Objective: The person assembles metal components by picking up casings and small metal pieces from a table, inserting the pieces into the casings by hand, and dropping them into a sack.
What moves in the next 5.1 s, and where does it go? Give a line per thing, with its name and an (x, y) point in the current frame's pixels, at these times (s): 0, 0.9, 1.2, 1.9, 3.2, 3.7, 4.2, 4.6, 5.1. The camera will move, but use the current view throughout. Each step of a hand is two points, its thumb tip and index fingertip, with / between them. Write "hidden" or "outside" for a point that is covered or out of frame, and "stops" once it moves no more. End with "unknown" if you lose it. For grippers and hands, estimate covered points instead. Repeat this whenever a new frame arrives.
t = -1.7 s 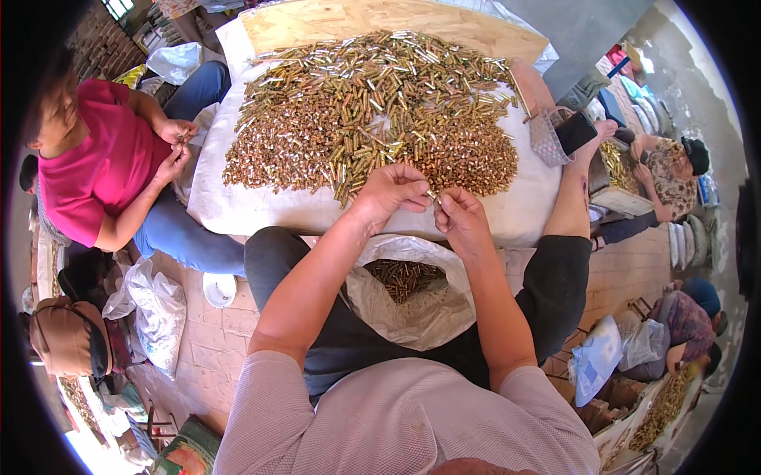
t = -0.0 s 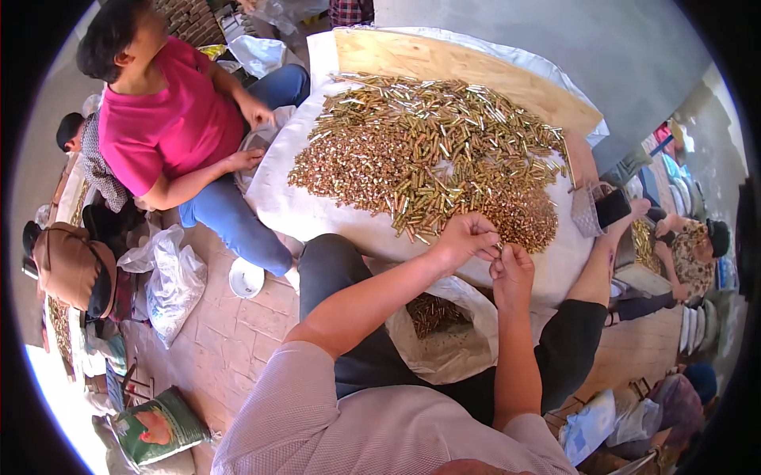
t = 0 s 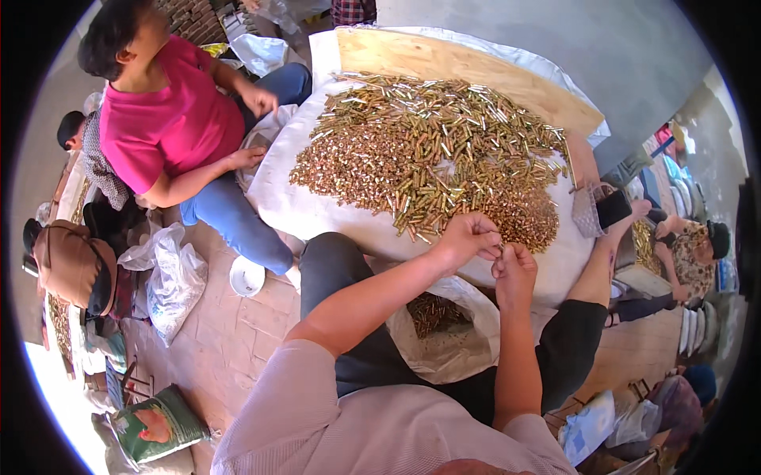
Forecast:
brass casing: (501, 246) (465, 249) (441, 252) hidden (455, 292) (454, 297) (460, 289) (465, 287) (453, 303)
left hand: (497, 234)/(496, 233) (453, 244)/(450, 243) (432, 249)/(429, 246) (454, 270)/(449, 272) (444, 292)/(446, 288) (447, 295)/(448, 292) (453, 298)/(454, 293) (455, 289)/(453, 287) (457, 282)/(445, 278)
right hand: (510, 247)/(507, 247) (480, 242)/(472, 239) (451, 250)/(447, 248) (465, 272)/(462, 265) (465, 298)/(461, 289) (461, 299)/(458, 293) (468, 293)/(466, 286) (474, 297)/(473, 289) (460, 300)/(459, 299)

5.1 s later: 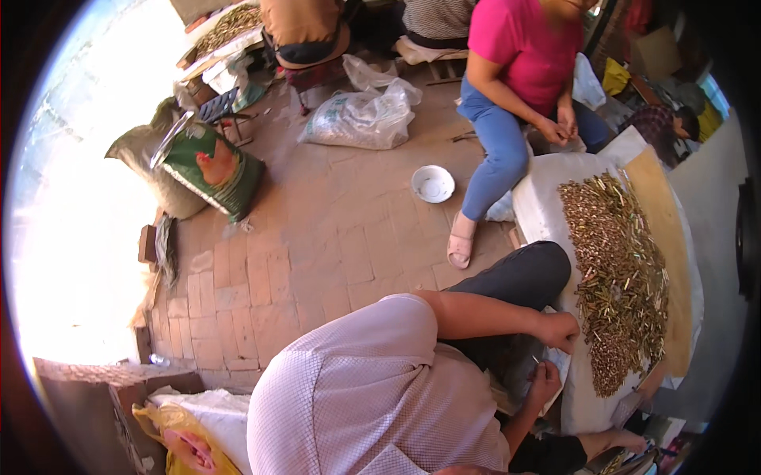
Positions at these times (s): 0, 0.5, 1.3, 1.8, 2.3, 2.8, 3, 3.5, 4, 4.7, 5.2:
left hand: (567, 350)/(563, 341) (579, 344)/(567, 342) (571, 342)/(561, 341) (566, 347)/(555, 344) (562, 351)/(553, 348) (561, 348)/(552, 344) (561, 345)/(554, 339) (567, 312)/(565, 306) (571, 292)/(575, 293) (567, 299)/(571, 300) (575, 305)/(579, 304)
right hand: (543, 363)/(541, 362) (523, 364)/(527, 363) (518, 364)/(521, 360) (521, 365)/(525, 362) (519, 369)/(523, 364) (519, 364)/(522, 363) (518, 365)/(522, 363) (525, 366)/(528, 365) (527, 365)/(528, 366) (526, 364)/(528, 363) (534, 365)/(537, 363)

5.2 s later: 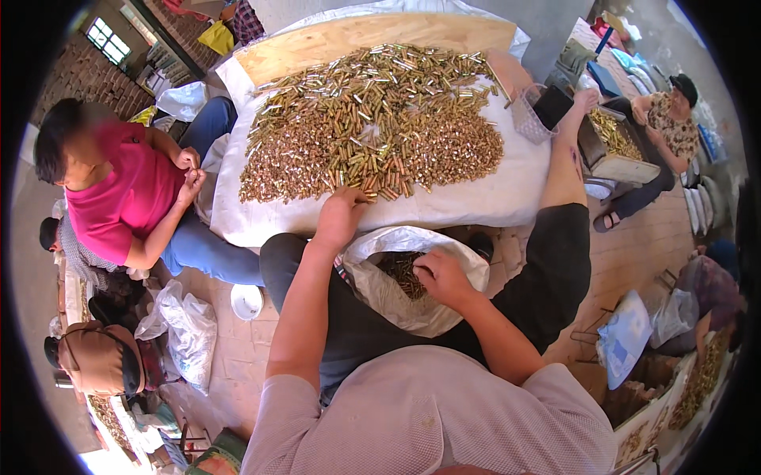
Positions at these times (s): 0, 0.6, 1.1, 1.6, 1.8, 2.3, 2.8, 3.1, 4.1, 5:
brass casing: hidden (341, 198) (377, 176) (392, 180) (401, 180) (414, 182) (416, 184) (412, 184) (414, 186) (409, 193)
left hand: (361, 205)/(362, 198) (339, 187)/(342, 188) (377, 170)/(380, 172) (390, 177)/(392, 177) (397, 182)/(400, 181) (407, 189)/(409, 183) (408, 188)/(411, 184) (407, 188)/(411, 184) (408, 190)/(412, 187) (403, 194)/(405, 193)
right hand: (418, 270)/(418, 266) (436, 222)/(437, 217) (458, 181)/(458, 174) (456, 189)/(454, 183) (456, 182)/(455, 177) (435, 188)/(431, 182) (435, 185)/(434, 180) (431, 187)/(430, 181) (426, 190)/(426, 185) (415, 194)/(415, 191)

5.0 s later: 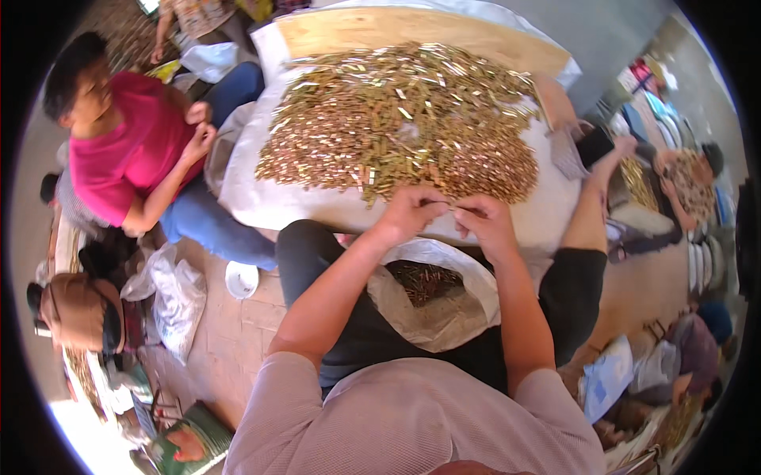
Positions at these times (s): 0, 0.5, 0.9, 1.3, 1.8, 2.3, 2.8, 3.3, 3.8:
brass casing: (452, 208) (480, 209) (481, 208) (478, 201) (450, 232) (437, 279) hidden hidden hidden
brass casing: hidden hidden hidden hidden hidden hidden (393, 190) (405, 183) (420, 197)
left hand: (446, 207)/(448, 207) (471, 208)/(471, 211) (474, 206)/(474, 209) (472, 205)/(471, 206) (414, 176)/(410, 174) (378, 198)/(375, 192) (387, 197)/(389, 184) (400, 182)/(402, 173) (414, 188)/(415, 186)
right hand: (458, 211)/(459, 208) (489, 203)/(487, 206) (487, 204)/(487, 204) (484, 201)/(481, 197) (462, 230)/(462, 227) (448, 284)/(446, 281) (473, 213)/(472, 208) (474, 219)/(476, 217) (461, 216)/(460, 212)

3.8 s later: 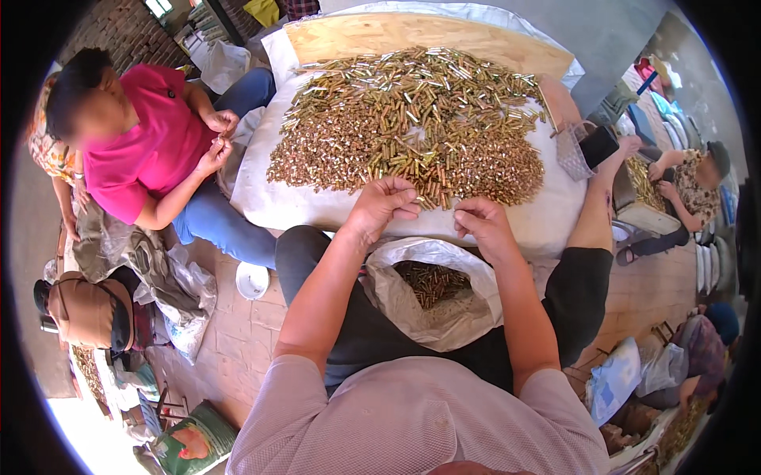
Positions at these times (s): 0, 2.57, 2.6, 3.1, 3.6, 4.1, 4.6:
brass casing: hidden (406, 184) (409, 185) (420, 194) (440, 205) (447, 213) (453, 216)
left hand: (411, 190)/(412, 188) (403, 186)/(402, 183) (406, 187)/(405, 184) (417, 193)/(419, 189) (434, 205)/(437, 203) (441, 212)/(443, 210) (448, 214)/(450, 213)
right hand: (459, 214)/(458, 211) (472, 207)/(472, 203) (473, 206)/(472, 203) (470, 219)/(471, 219) (458, 208)/(455, 205) (457, 208)/(453, 208) (461, 211)/(458, 211)

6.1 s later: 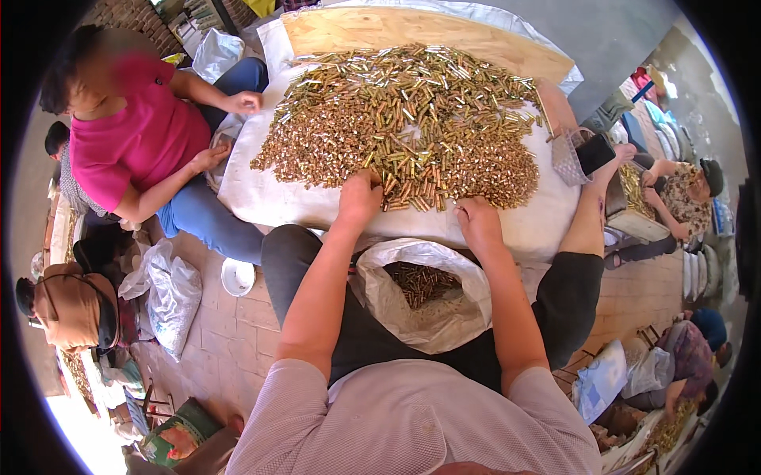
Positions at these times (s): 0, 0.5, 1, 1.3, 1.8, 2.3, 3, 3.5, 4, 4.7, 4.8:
brass casing: hidden (383, 171) (407, 188) (429, 202) (433, 208) (437, 210) (433, 233) hidden hidden hidden hidden
small copper-colored metal piece: hidden hidden (457, 205) (442, 205) (439, 208) hidden hidden hidden hidden hidden hidden
left hand: (376, 186)/(376, 182) (383, 174)/(385, 170) (403, 188)/(407, 183) (421, 203)/(425, 199) (429, 210)/(433, 205) (432, 213)/(433, 208) (397, 194)/(394, 187) (378, 201)/(375, 195) (371, 208)/(368, 201) (397, 210)/(401, 202) (407, 215)/(413, 209)
right hand: (460, 211)/(460, 207) (457, 209)/(459, 206) (457, 206)/(459, 201) (447, 207)/(444, 202) (443, 212)/(439, 208) (447, 210)/(444, 209) (446, 228)/(446, 230) (460, 209)/(459, 205) (462, 213)/(463, 211) (448, 213)/(446, 209) (444, 214)/(442, 210)

